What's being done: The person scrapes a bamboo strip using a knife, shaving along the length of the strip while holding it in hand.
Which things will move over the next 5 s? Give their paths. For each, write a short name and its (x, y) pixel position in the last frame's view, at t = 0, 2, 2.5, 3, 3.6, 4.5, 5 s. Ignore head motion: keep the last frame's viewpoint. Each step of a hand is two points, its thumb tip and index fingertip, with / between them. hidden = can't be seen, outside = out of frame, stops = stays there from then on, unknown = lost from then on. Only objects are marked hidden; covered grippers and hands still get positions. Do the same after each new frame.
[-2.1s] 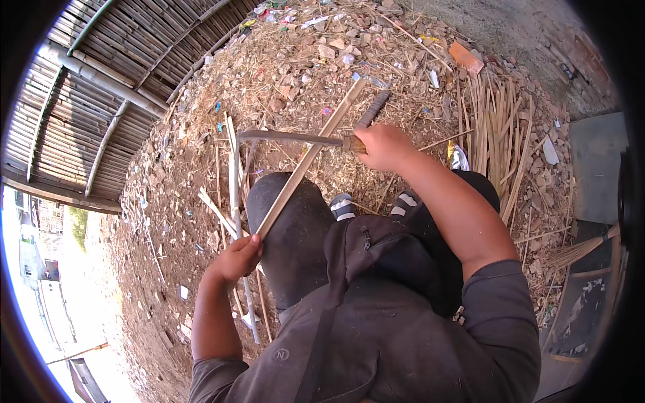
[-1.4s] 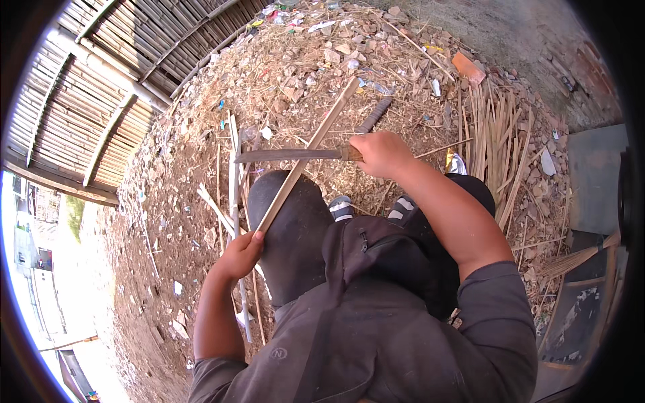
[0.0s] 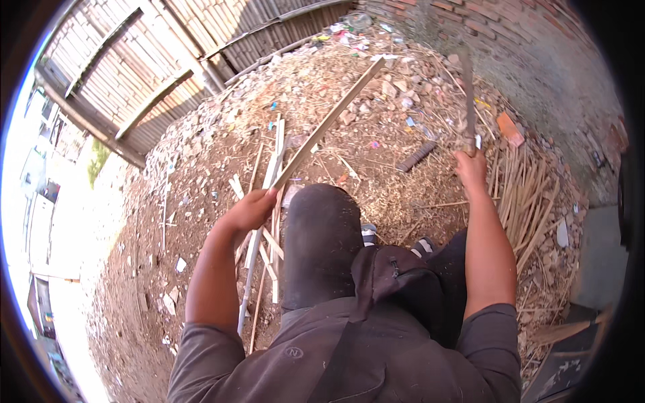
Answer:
long knife with wooden handle: (470, 103) (461, 105) (340, 190) (346, 174) (334, 201) (373, 145) (384, 133)
flat bamboo strip: (324, 125) (234, 27) (342, 182) (339, 190) (345, 189) stops
left hand: (271, 189)/(272, 207) (235, 31)/(241, 49) (282, 254)/(281, 272) (281, 258)/(280, 275) (286, 258)/(275, 265) (286, 252)/(274, 262) (285, 252)/(273, 260)
right hand: (452, 150)/(453, 152) (448, 154)/(455, 159) (398, 196)/(403, 187) (395, 194)/(398, 185) (392, 201)/(397, 192) (408, 186)/(409, 179) (422, 179)/(423, 172)

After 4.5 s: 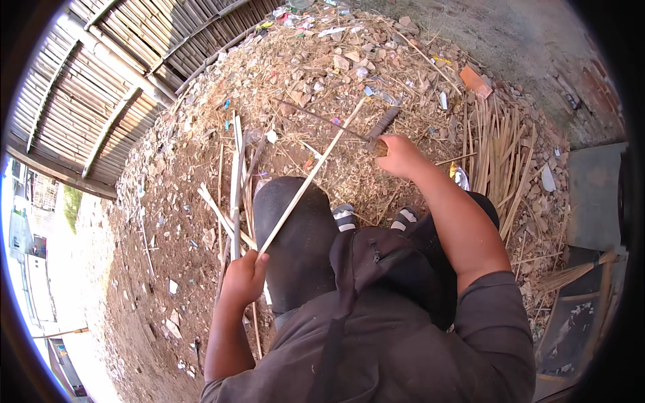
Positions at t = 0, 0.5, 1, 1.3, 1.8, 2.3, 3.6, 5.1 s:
long knife with wooden handle: (333, 124) (343, 109) (411, 65) (504, 125) (511, 249) (484, 220) (521, 190) (400, 83)
flat bamboo strip: (312, 173) (313, 173) (224, 206) (228, 203) hidden hidden hidden hidden
left hand: (265, 256)/(256, 268) (263, 256)/(254, 266) (225, 267)/(223, 276) (227, 257)/(217, 257) (259, 290)/(256, 292) (236, 275)/(237, 278) (213, 230)/(217, 233) (257, 251)/(254, 261)
right hand: (378, 161)/(379, 152) (392, 150)/(393, 143) (436, 124)/(440, 120) (509, 180)/(513, 176) (495, 279)/(496, 282) (470, 267)/(474, 267) (499, 233)/(503, 234) (440, 146)/(443, 131)

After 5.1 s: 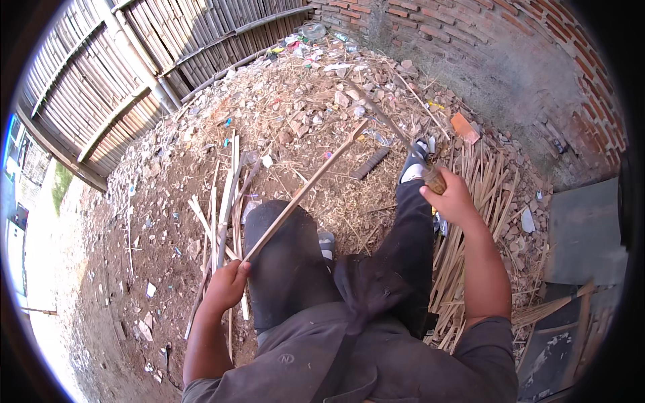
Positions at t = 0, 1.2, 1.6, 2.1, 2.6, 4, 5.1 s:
long knife with wooden handle: (395, 130) (324, 164) (302, 198) (330, 151) (323, 151) (300, 193) (299, 194)
flat bamboo strip with rough tip: (304, 191) (298, 200) (298, 194) (293, 198) (291, 203) (299, 213) (298, 209)
left hand: (247, 263)/(242, 273) (247, 269)/(244, 285) (247, 268)/(247, 288) (245, 268)/(243, 287) (245, 271)/(242, 287) (251, 288)/(239, 290) (253, 285)/(239, 290)
right hand: (424, 188)/(427, 176) (368, 184)/(371, 176) (363, 190)/(364, 181) (365, 180)/(375, 171) (365, 178)/(368, 170) (353, 205)/(357, 195) (352, 203)/(352, 195)

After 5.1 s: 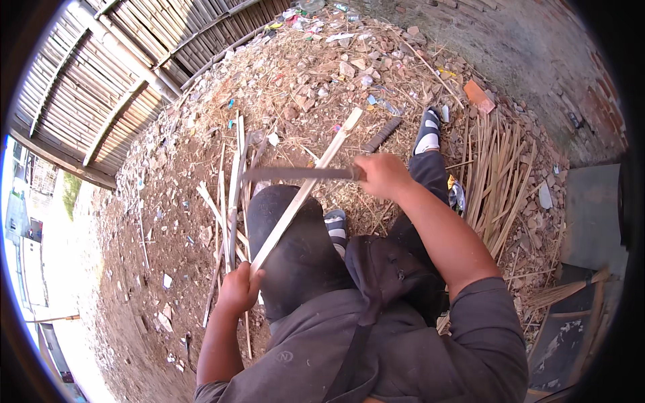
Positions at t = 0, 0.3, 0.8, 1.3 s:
long knife with wooden handle: (304, 173) (303, 173) (306, 180) (334, 128)
right hand: (362, 180)/(362, 171) (363, 181)/(362, 170) (366, 177)/(364, 165) (376, 170)/(377, 161)

